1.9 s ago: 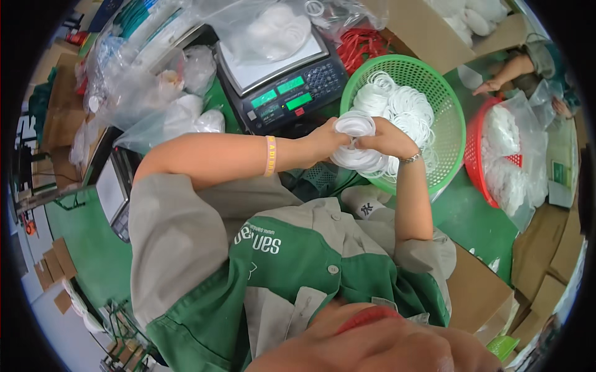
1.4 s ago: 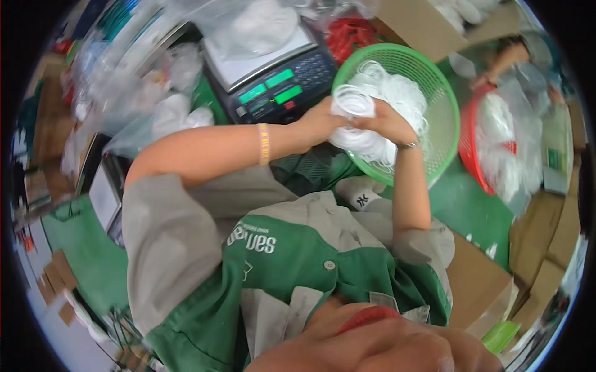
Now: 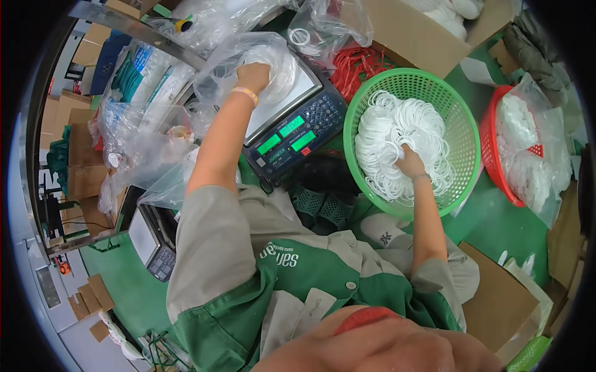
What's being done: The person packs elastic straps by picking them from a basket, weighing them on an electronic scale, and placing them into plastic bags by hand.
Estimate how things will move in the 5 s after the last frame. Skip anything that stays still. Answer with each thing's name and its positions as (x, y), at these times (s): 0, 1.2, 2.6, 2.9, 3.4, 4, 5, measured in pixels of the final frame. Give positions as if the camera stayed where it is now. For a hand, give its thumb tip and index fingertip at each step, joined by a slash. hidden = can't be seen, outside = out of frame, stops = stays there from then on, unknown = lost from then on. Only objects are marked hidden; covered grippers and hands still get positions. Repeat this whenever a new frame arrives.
bundle of white elastic straps: (270, 67) (353, 96) (341, 111) hidden hidden hidden hidden
bundle of white elastic straps: (410, 149) (405, 120) (376, 119) (392, 115) (394, 112) (427, 99) (422, 94)
left hand: (261, 72)/(262, 73) (346, 98)/(351, 84) (347, 93)/(359, 101) (249, 38)/(257, 40) (178, 54)/(171, 42) (137, 83)/(126, 70) (150, 68)/(155, 57)
right hand: (397, 161)/(402, 147) (410, 126)/(404, 100) (386, 127)/(373, 107) (407, 119)/(393, 105) (410, 120)/(398, 107) (441, 108)/(429, 92) (442, 109)/(426, 94)

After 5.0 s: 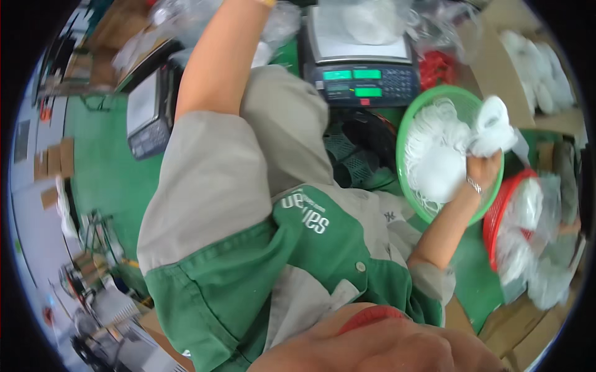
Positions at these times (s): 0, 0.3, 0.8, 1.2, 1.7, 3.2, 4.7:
clear plastic bag of white straps: (365, 20) (290, 22) (206, 44) (235, 7) (238, 3) stops
clear plastic bag: hidden hidden hidden hidden hidden (425, 111) (420, 62)
bundle of white elastic straps: (492, 127) (487, 134) (467, 154) hidden hidden hidden hidden
right hand: (498, 148)/(493, 130) (493, 145)/(490, 130) (471, 156)/(469, 154) (485, 180)/(485, 183) (448, 212)/(444, 214) (483, 140)/(490, 129) (456, 133)/(458, 131)

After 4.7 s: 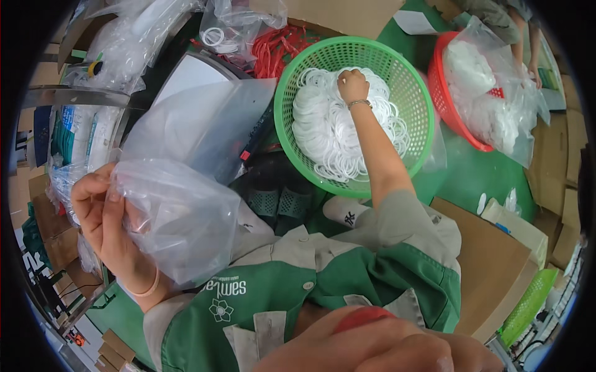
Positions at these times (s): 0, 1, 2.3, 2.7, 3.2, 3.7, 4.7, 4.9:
clear plastic bag: (182, 177) (201, 190) (246, 181) (268, 175) (267, 166) (277, 170) (257, 161) (253, 159)
bundle of white elastic straps: hidden hidden (362, 109) (336, 129) (413, 106) (304, 153) (261, 198) (259, 198)
bundle of white elastic straps: hidden hidden hidden hidden hidden hidden (347, 150) (361, 139)
left hand: (112, 190)/(108, 183) (137, 191)/(139, 151) (170, 186)/(164, 106) (217, 164)/(246, 148) (237, 159)/(259, 116) (286, 181)/(283, 121) (208, 185)/(211, 132) (204, 182)/(210, 131)
right hand: (341, 82)/(341, 77) (460, 165)/(460, 167) (360, 119)/(381, 85) (344, 145)/(351, 119) (410, 116)/(421, 96) (302, 170)/(319, 138) (343, 163)/(354, 129) (371, 136)/(376, 122)

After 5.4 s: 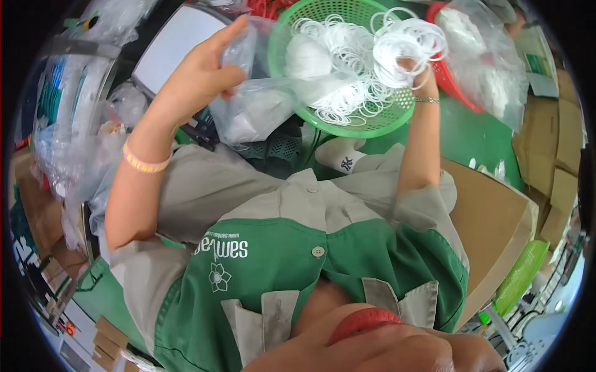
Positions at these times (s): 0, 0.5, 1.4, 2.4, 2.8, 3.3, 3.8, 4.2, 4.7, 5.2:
clear plastic bag: (256, 93) (261, 106) (254, 113) (149, 47) (157, 52) (164, 58) (175, 52) (166, 39) stops
bundle of white elastic straps: (253, 117) (248, 129) hidden hidden hidden hidden hidden hidden hidden hidden
bundle of white elastic straps: (407, 48) (334, 57) hidden hidden hidden hidden hidden hidden hidden hidden
a few white elastic straps: hidden hidden hidden outside (345, 45) (351, 81) (342, 89) (338, 90) (337, 91) (353, 60)
coil of white elastic straps: hidden hidden hidden hidden hidden hidden hidden hidden (149, 22) (128, 37)
left hand: (239, 76)/(246, 26) (268, 79)/(271, 20) (270, 112)/(301, 54) unknown
right hand: (399, 59)/(398, 49) (332, 70)/(320, 56) (266, 83)/(258, 80) unknown

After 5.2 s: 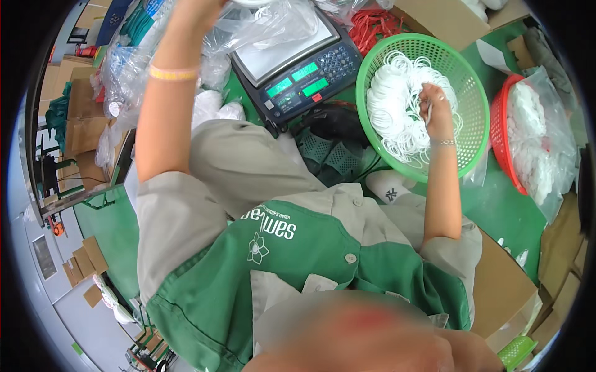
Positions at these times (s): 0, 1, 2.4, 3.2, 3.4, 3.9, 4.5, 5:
clear plastic bag: (270, 23) (270, 23) (272, 41) (262, 28) (254, 29) (258, 44) (232, 43) (261, 47)
coil of white elastic straps: (250, 3) (388, 105) (386, 102) (401, 91) (400, 87) (414, 88) (406, 86) (407, 96)
left hand: outside (293, 16)/(296, 9) (288, 28)/(286, 20) (218, 6)/(223, 3) (220, 41)/(217, 37) (211, 8)/(228, 6) outside (208, 4)/(212, 7)
right hand: (426, 88)/(421, 86) (385, 105)/(385, 97) (388, 100)/(388, 95) (402, 96)/(406, 90) (399, 94)/(404, 85) (416, 94)/(419, 79) (408, 87)/(408, 74) (409, 95)/(410, 82)

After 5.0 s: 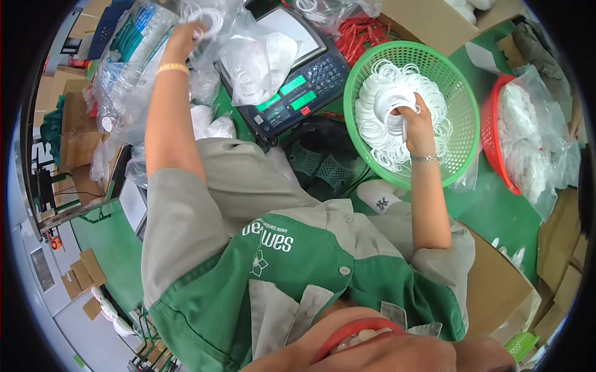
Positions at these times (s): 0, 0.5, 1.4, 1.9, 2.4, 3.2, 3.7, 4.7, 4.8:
clear plastic bag: (251, 60) (268, 47) stops
coil of white elastic straps: (396, 107) (400, 110) (431, 119) (418, 118) (429, 119) (431, 106) (433, 103) stops
small coil of white elastic straps: (205, 20) (240, 23) (378, 69) (395, 98) (401, 91) hidden hidden (179, 55) (179, 54)
left hand: (199, 18)/(203, 21) outside (380, 46)/(378, 46) (409, 104)/(409, 105) (397, 84)/(388, 85) outside (180, 8)/(174, 6) (180, 23)/(170, 32) (182, 27)/(176, 33)
right hand: (398, 106)/(399, 93) (404, 110)/(405, 98) (456, 102)/(423, 78) (415, 102)/(410, 88) (416, 99)/(404, 89) (437, 100)/(428, 91) (438, 97)/(430, 91) stops

